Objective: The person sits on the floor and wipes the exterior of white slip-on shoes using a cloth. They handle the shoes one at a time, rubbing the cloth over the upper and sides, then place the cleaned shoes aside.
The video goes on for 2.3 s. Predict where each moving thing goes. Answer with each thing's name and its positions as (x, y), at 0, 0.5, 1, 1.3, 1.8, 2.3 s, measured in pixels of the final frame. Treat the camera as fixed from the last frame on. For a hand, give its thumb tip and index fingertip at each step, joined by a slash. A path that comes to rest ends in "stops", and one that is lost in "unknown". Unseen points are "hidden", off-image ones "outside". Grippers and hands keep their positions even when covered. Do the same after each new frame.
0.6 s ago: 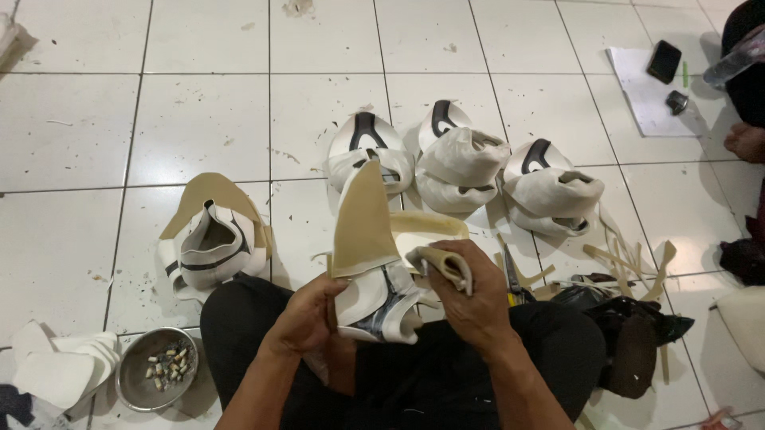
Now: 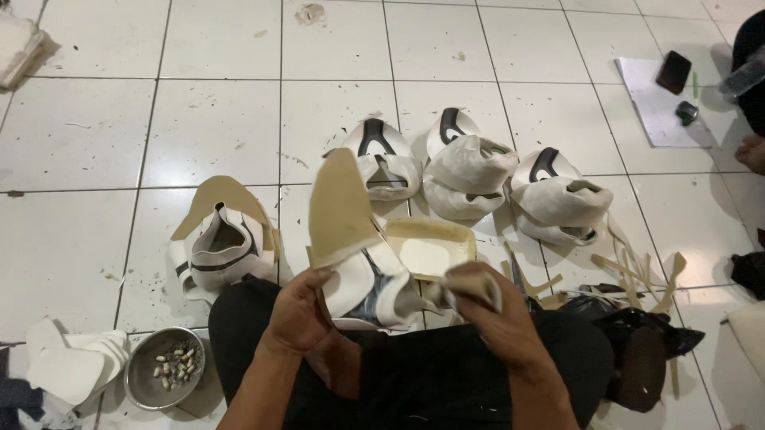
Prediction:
white shoe upper with dark stripe and tan lining: (359, 265) (381, 296) (430, 317) (428, 276) (428, 356) (423, 328)
rolled tan cloth: (471, 288) (460, 333) (498, 293) (503, 373) (481, 333) (481, 281)
left hand: (334, 279)/(353, 260) (341, 273)/(373, 259) (400, 319)/(415, 295) (392, 285)/(406, 243) (421, 287)/(421, 283) (393, 259)/(398, 262)
right hand: (445, 308)/(441, 291) (440, 348)/(438, 332) (475, 323)/(473, 306) (484, 379)/(479, 360) (462, 351)/(459, 331) (457, 297)/(458, 283)

